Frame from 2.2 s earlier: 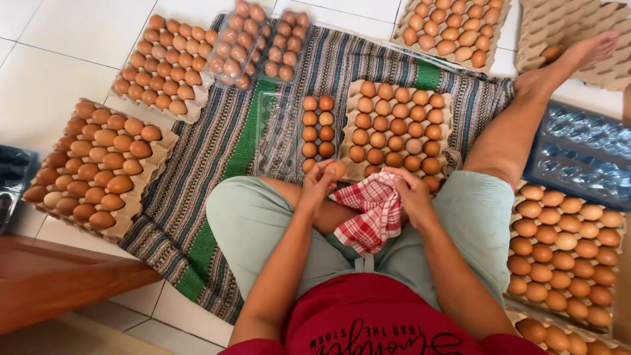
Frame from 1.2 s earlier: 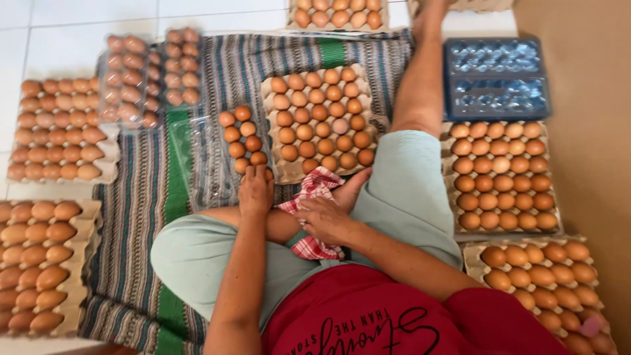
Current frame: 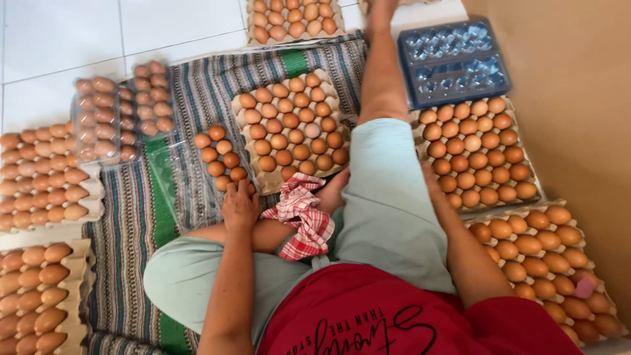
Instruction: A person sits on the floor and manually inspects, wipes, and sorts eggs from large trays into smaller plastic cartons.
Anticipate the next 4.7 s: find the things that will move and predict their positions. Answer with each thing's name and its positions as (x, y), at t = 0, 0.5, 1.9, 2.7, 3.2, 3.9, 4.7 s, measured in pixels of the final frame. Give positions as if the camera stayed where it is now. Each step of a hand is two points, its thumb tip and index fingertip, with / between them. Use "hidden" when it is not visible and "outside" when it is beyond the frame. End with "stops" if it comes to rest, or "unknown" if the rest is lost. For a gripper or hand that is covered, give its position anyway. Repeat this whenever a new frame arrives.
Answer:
red and white checkered cloth: (303, 216) (303, 216) (284, 211) (284, 260) (289, 256) (301, 238) (301, 238)
small blue stapler: hidden hidden hidden hidden (281, 191) (286, 179) (243, 164)
left hand: (257, 196)/(248, 183) (257, 196)/(247, 184) (267, 205)/(263, 198) (290, 247)/(287, 234) (295, 242)/(290, 229) (243, 197)/(226, 178) (165, 178)/(166, 171)
right hand: (420, 152)/(430, 142) (355, 138)/(353, 138) (355, 148)/(358, 152) (291, 187)/(291, 192) (281, 196)/(284, 188) (271, 161)/(271, 165) (232, 167)/(239, 167)

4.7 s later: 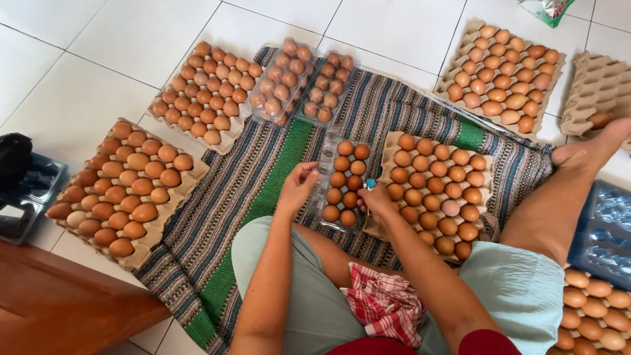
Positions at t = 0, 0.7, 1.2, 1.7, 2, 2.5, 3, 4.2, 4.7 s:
brown egg: (348, 218) (280, 181) (280, 178) (278, 174) (278, 170) stops
clear plastic carton of eggs: (345, 183) (310, 165) (310, 164) (311, 163) (312, 162) (312, 165) (312, 164) (328, 156) (323, 157)
small blue stapler: (369, 193) (353, 213) (347, 193) (344, 188) (344, 187) (347, 191) (345, 192) (326, 198) (325, 201)
left hand: (317, 173)/(318, 165) (323, 181)/(323, 166) (324, 179)/(323, 167) (325, 177)/(324, 166) (326, 178)/(324, 165) (333, 171)/(319, 179) (318, 174)/(315, 181) (305, 185)/(310, 188) (296, 186)/(303, 190)
right hand: (359, 191)/(362, 193) (346, 187)/(345, 196) (343, 173)/(336, 185) (339, 169)/(338, 179) (339, 168)/(340, 178) (340, 171)/(339, 181) (340, 169)/(338, 177) (310, 178)/(313, 190) (312, 186)/(312, 192)

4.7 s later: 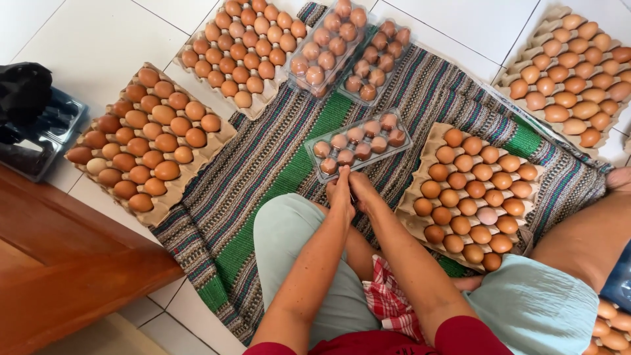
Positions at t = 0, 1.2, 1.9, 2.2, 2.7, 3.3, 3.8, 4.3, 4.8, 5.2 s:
brown egg: (328, 166) (326, 173) (384, 162) (391, 143) (402, 121) (409, 106) stops
clear plastic carton of eggs: (358, 145) (355, 150) (391, 127) (396, 109) (411, 87) (416, 75) stops
small blue stapler: (351, 191) (373, 186) (388, 187) (398, 167) (409, 142) (404, 151) (419, 136) (413, 133) (412, 138) (410, 146)
clear plastic carton of eggs: (328, 44) (328, 44) (328, 44) (328, 44) (328, 44) (328, 44) (328, 44) (326, 47) (329, 39) (336, 29)
left hand: (323, 171)/(329, 175) (307, 153)/(310, 153) (355, 155)/(351, 156) (346, 153)/(347, 155) (351, 150)/(355, 152) (351, 147)/(355, 150) (289, 89)/(294, 100) (305, 76)/(309, 95) (313, 73)/(316, 91) (305, 78)/(310, 94)
right hand: (341, 174)/(338, 180) (369, 168)/(366, 168) (377, 174)/(385, 170) (390, 154)/(390, 155) (401, 130)/(400, 132) (388, 144)/(391, 145) (408, 126)/(421, 123) (405, 125)/(418, 121) (403, 135)/(407, 132) (403, 136)/(400, 136)

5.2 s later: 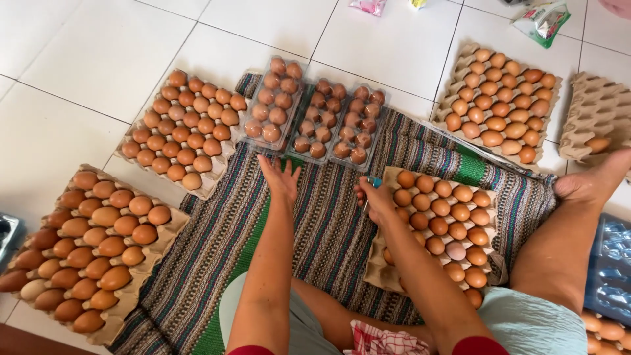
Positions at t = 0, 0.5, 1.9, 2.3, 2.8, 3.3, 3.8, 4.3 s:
small blue stapler: (372, 188) (423, 227) (400, 279) stops
bluish stack of empty plastic cartons: (609, 268) (609, 268) (609, 268) (609, 268) outside outside (581, 341) (613, 354)
left hand: (253, 150)/(264, 159) (300, 199)/(312, 198) (367, 251)/(362, 238) (367, 255)/(362, 241) (372, 257)/(367, 244) (443, 271)/(431, 250) (576, 351)/(517, 276) outside/(557, 317)
right hand: (362, 181)/(360, 181) (424, 233)/(418, 223) (544, 241)/(544, 238) (567, 266)/(590, 266) outside outside outside outside

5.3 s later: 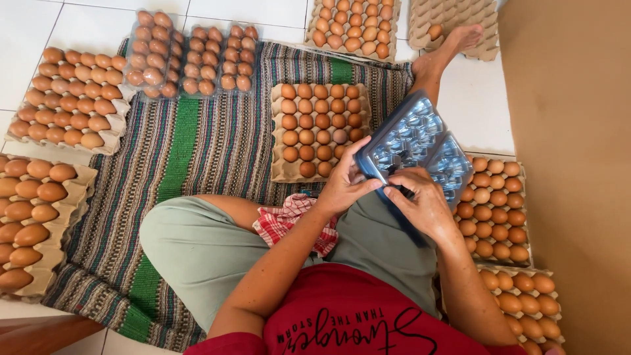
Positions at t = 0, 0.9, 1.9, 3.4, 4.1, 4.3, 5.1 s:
bluish stack of empty plastic cartons: (416, 158) (419, 157) (418, 162) (411, 164) (413, 158) (416, 160) (437, 159)
empty clear plastic egg carton: hidden hidden hidden hidden (390, 173) (390, 174) (387, 208)
left hand: (381, 184)/(367, 139) (383, 178)/(372, 136) (381, 172)/(364, 138) (369, 173)/(374, 176) (368, 175)/(370, 181) (368, 178)/(368, 183) (316, 160)/(347, 164)
right hand: (389, 190)/(387, 184) (389, 183)/(390, 179) (392, 179)/(385, 167) (383, 189)/(377, 168) (382, 209)/(386, 182) (455, 174)/(489, 155) (461, 182)/(481, 184)

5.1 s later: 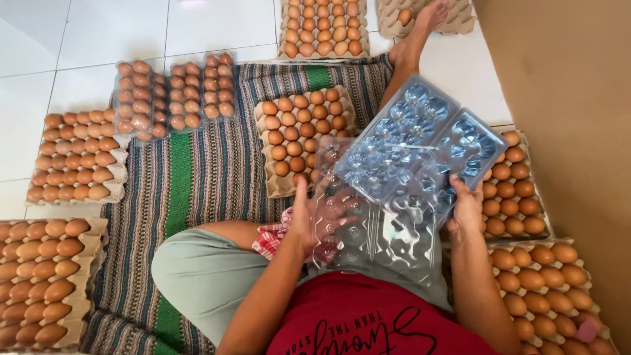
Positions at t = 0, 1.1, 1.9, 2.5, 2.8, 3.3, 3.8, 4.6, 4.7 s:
bluish stack of empty plastic cartons: (422, 150) (503, 59) (528, 50) (537, 55) (501, 72) stops
empty clear plastic egg carton: (375, 212) (370, 204) (380, 200) (381, 199) (382, 200) (327, 177) (275, 174) (220, 163) (224, 164)
left hand: (296, 177)/(327, 176) (333, 206)/(330, 186) (342, 196)/(337, 185) (343, 198)/(339, 185) (343, 197)/(340, 184) (292, 186)/(285, 173) (238, 196)/(244, 183) (245, 190)/(245, 194) (247, 186)/(248, 188)
right hand: (450, 170)/(473, 167) (513, 79)/(548, 83) (524, 86)/(574, 75) (517, 88)/(583, 90) (520, 100)/(575, 111) (388, 120)/(381, 113) (325, 168)/(318, 158) (294, 188)/(289, 184) (302, 188)/(298, 184)

